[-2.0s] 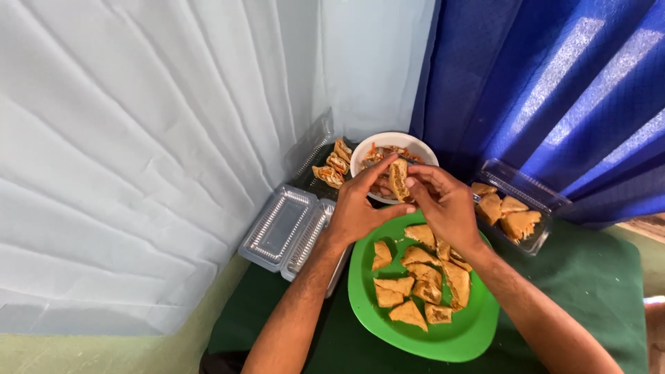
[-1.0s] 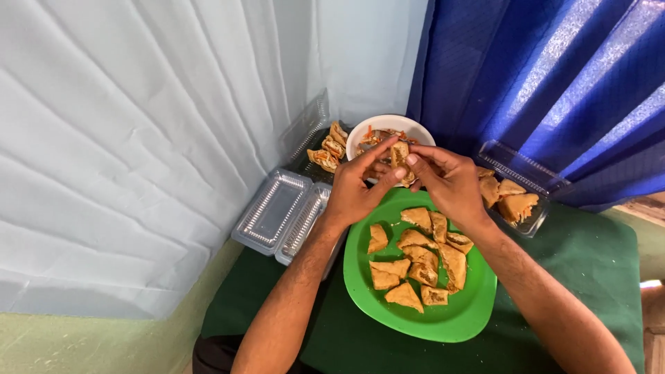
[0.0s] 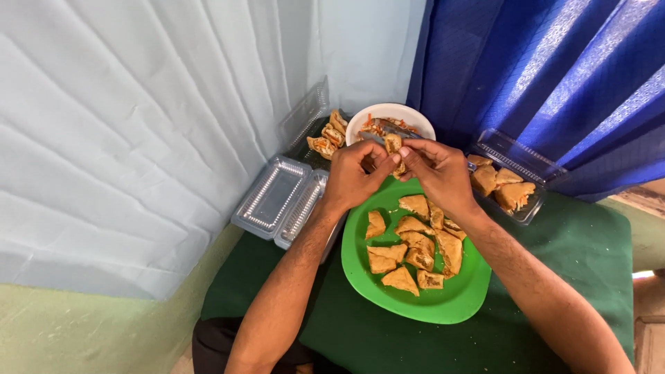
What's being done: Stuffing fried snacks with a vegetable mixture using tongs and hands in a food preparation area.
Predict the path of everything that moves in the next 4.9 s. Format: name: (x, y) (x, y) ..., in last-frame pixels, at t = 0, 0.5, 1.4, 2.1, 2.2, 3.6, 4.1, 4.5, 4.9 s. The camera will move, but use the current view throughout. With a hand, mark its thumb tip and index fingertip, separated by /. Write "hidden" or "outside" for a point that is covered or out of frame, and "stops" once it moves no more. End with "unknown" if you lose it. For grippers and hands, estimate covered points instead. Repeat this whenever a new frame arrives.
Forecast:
left hand: (396, 155)/(385, 163) (391, 154)/(384, 162) (389, 159)/(382, 164) (395, 154)/(384, 163) (400, 162)/(385, 166) (381, 148)/(373, 163) (382, 145)/(374, 164) (383, 150)/(372, 164) (385, 152)/(375, 165)

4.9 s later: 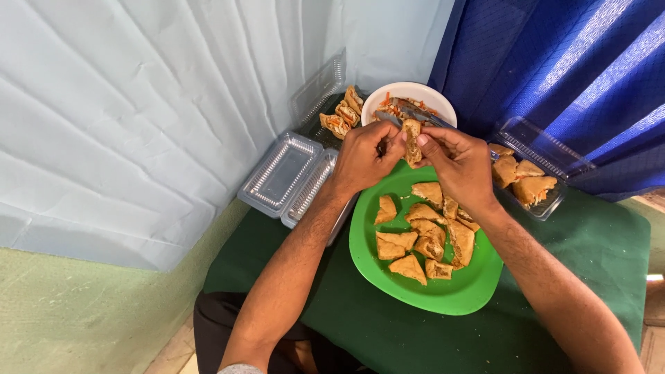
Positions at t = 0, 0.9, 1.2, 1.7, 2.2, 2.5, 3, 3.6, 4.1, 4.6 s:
fried tofu pocket: (412, 142) (415, 139) (410, 142) (376, 109) (340, 102) (342, 102) (345, 102) (354, 105) (357, 108) (365, 111)
metal tongs: (439, 122) (439, 122) (439, 122) (439, 122) (433, 126) (424, 117) (431, 117) (415, 135) (409, 141) (408, 144)
left hand: (404, 134)/(391, 148) (425, 168)/(410, 94) (419, 164)/(418, 106) (390, 132)/(368, 77) (361, 118)/(332, 82) (363, 120)/(336, 84) (343, 92)/(342, 81) (348, 102)/(353, 88) (352, 109)/(357, 88) (365, 115)/(365, 96)
right hand: (417, 136)/(416, 131) (421, 132)/(423, 126) (415, 136)/(416, 129) (441, 133)/(450, 106) (433, 149)/(452, 119) (432, 143)/(443, 109) (442, 144)/(453, 116) (425, 157)/(434, 132) (418, 163)/(427, 140) (412, 165)/(429, 144)

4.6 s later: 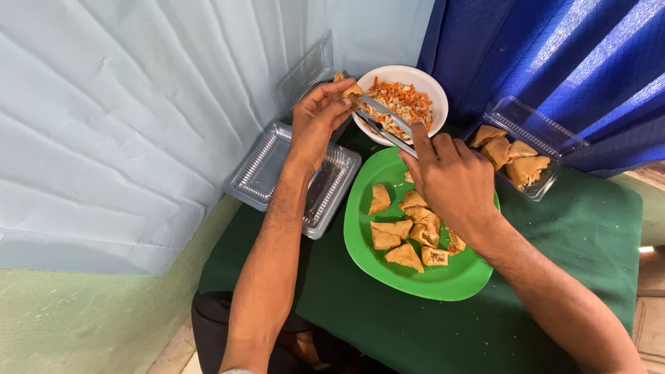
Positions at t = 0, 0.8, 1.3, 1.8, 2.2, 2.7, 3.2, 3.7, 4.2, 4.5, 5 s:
fried tofu pocket: (352, 95) (349, 92) (350, 93) (342, 90) (337, 89) (346, 92) (344, 90) (338, 88) stops
metal tongs: (397, 128) (392, 127) (391, 126) (403, 125) (421, 117) (394, 128) (393, 130) (422, 120) (433, 118) (419, 133) (424, 109)
left hand: (352, 99)/(352, 79) (347, 94)/(345, 76) (352, 93)/(349, 79) (341, 88)/(334, 77) (330, 86)/(330, 73) (342, 96)/(349, 78) (340, 91)/(339, 76) (331, 87)/(326, 76) stops
right hand: (403, 149)/(419, 127) (397, 151)/(417, 126) (401, 150)/(414, 130) (412, 144)/(428, 131) (430, 138)/(452, 117) (404, 154)/(420, 126) (404, 154)/(417, 128) (425, 144)/(452, 121) (437, 135)/(452, 128) (424, 146)/(424, 143) (430, 132)/(443, 108)

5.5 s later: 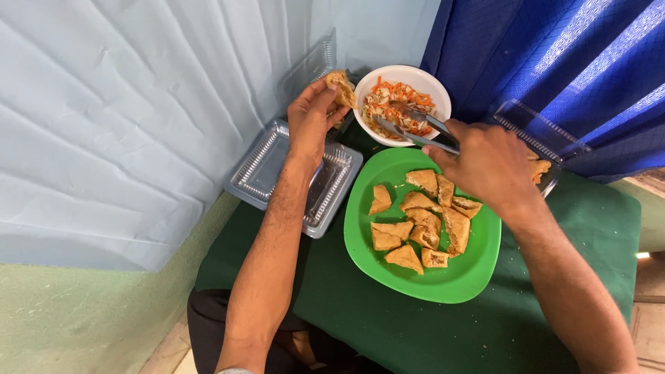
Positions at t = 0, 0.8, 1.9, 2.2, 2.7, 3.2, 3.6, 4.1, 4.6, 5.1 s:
metal tongs: (430, 131) (423, 130) (436, 124) (435, 109) (432, 118) (440, 113) (440, 123) (438, 120) (425, 115) (410, 128)
left hand: (334, 85)/(333, 78) (336, 86)/(333, 78) (336, 86)/(334, 79) (337, 84)/(335, 77) (335, 86)/(337, 77) (336, 86)/(338, 78) (336, 85)/(338, 77) (336, 85)/(337, 77) (339, 88)/(342, 78) (351, 93)/(355, 83)
right hand: (429, 151)/(442, 130) (423, 149)/(441, 127) (439, 138)/(441, 125) (442, 130)/(447, 112) (436, 140)/(445, 110) (447, 137)/(461, 106) (449, 145)/(457, 119) (447, 137)/(453, 127) (439, 133)/(442, 111) (423, 145)/(427, 117)

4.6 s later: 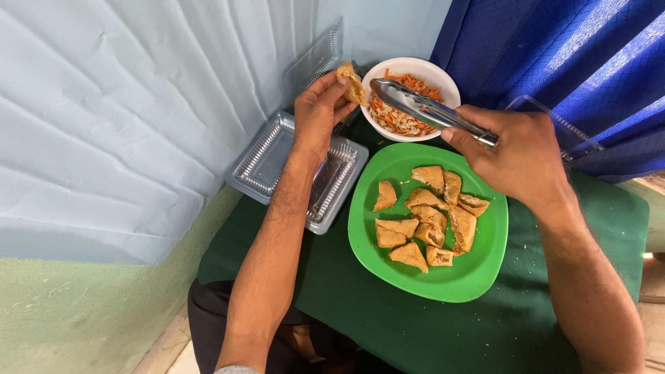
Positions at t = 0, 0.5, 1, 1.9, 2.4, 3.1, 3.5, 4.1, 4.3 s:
metal tongs: (436, 112) (420, 125) (418, 126) (449, 120) (449, 115) (453, 107) (447, 118) (448, 108) (444, 105)
left hand: (346, 81)/(349, 71) (359, 87)/(363, 77) (357, 87)/(366, 75) (349, 83)/(353, 78) stops
right hand: (450, 131)/(454, 108) (433, 144)/(438, 114) (431, 149)/(441, 118) (458, 139)/(465, 115) (451, 136)/(464, 111) (453, 127)/(469, 106) (454, 138)/(467, 131) (456, 124)/(465, 112) (457, 120)/(462, 107)

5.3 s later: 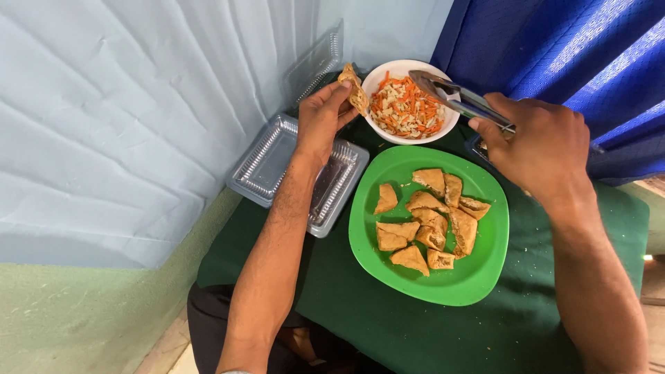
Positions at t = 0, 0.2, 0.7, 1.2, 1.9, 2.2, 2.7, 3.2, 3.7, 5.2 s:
metal tongs: (465, 103) (467, 106) (464, 106) (459, 108) (457, 115) (461, 109) (458, 106) (437, 114) (417, 127) (452, 118)
right hand: (478, 123)/(489, 94) (474, 128)/(487, 99) (471, 129)/(485, 99) (466, 128)/(475, 101) (466, 131)/(474, 114) (467, 130)/(483, 112) (466, 125)/(483, 113) (459, 132)/(462, 112) (434, 141)/(433, 122) (460, 139)/(473, 118)

